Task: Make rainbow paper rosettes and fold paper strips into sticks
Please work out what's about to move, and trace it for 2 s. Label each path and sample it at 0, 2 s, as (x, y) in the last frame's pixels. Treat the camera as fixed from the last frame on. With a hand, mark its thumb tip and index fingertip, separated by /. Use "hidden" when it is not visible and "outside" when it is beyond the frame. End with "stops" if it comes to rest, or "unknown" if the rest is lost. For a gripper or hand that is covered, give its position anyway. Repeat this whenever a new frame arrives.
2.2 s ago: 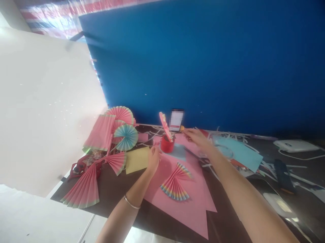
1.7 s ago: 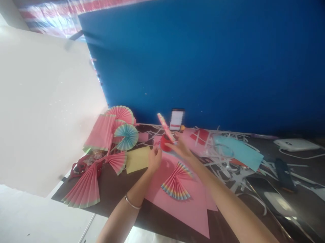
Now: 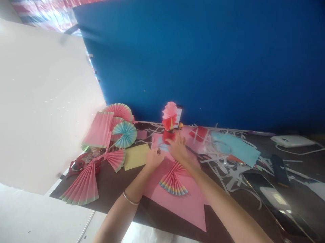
left hand: (162, 152)/(160, 155) (155, 146)/(148, 152)
right hand: (170, 146)/(167, 142) (188, 151)/(192, 157)

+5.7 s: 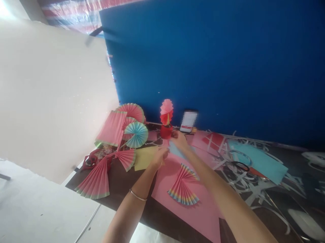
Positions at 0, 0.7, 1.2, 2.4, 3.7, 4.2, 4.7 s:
pleated pink paper with rainbow edges: (183, 184) (183, 184) (184, 186) (188, 168) (187, 167) (185, 168) (188, 169)
left hand: (170, 148)/(166, 154) (186, 165)/(183, 169) (181, 171)/(173, 175) (184, 158)/(181, 160) (186, 158)/(187, 162) (186, 160)/(185, 161) (194, 170)/(191, 168)
right hand: (170, 137)/(169, 134) (187, 165)/(186, 170) (191, 178)/(192, 186) (196, 166)/(192, 168) (196, 171)/(191, 171) (197, 170)/(191, 171) (197, 171)/(194, 174)

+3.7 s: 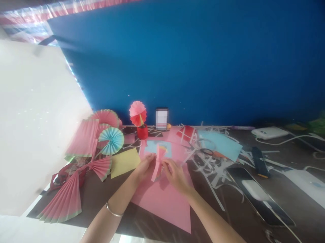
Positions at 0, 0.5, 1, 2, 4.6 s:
pleated pink paper with rainbow edges: (159, 162) (157, 163) (159, 164) (168, 173) (150, 170)
left hand: (156, 154)/(158, 157) (157, 156)/(157, 157) (162, 163)/(161, 163) (164, 166)/(168, 168) (161, 160)/(164, 157)
right hand: (165, 164)/(162, 165) (166, 163)/(162, 165) (166, 163)/(164, 168) (171, 163)/(167, 164) (162, 169)/(156, 169)

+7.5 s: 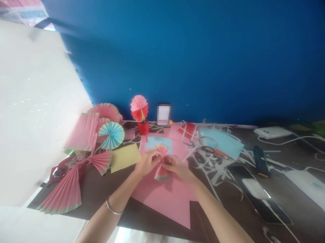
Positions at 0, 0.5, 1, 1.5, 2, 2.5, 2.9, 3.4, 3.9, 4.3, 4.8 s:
right hand: (162, 164)/(162, 161) (167, 157)/(168, 156) (166, 158)/(166, 161) (165, 162)/(163, 164) (168, 158)/(164, 158) (164, 159)/(163, 157) (164, 160)/(164, 157) (165, 161)/(164, 158) (165, 161)/(163, 157) (164, 161)/(163, 157) (164, 160)/(160, 159)

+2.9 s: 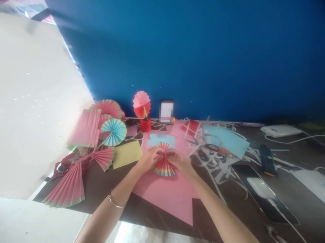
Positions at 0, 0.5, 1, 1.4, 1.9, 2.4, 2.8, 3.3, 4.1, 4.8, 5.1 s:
left hand: (163, 154)/(164, 154) (165, 155)/(164, 154) (162, 155)/(164, 158) (162, 157)/(166, 159) (162, 158)/(165, 161) (163, 159)/(165, 162) (161, 157)/(161, 160) (163, 159)/(163, 158) (163, 158)/(164, 159) stops

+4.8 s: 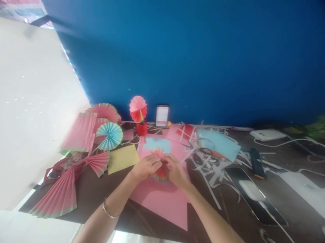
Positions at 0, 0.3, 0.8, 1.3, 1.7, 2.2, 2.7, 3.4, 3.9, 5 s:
left hand: (158, 164)/(162, 165) (160, 163)/(162, 164) (160, 163)/(163, 165) (162, 167)/(166, 167) (161, 163)/(166, 164) (160, 157)/(159, 158) (159, 156)/(156, 156) (159, 156)/(157, 156) (159, 156)/(157, 156) (161, 158)/(160, 159)
right hand: (166, 162)/(160, 161) (166, 161)/(162, 160) (165, 162)/(163, 160) (165, 163)/(164, 161) (162, 160)/(162, 159) (162, 159)/(162, 161) (164, 158)/(163, 160) stops

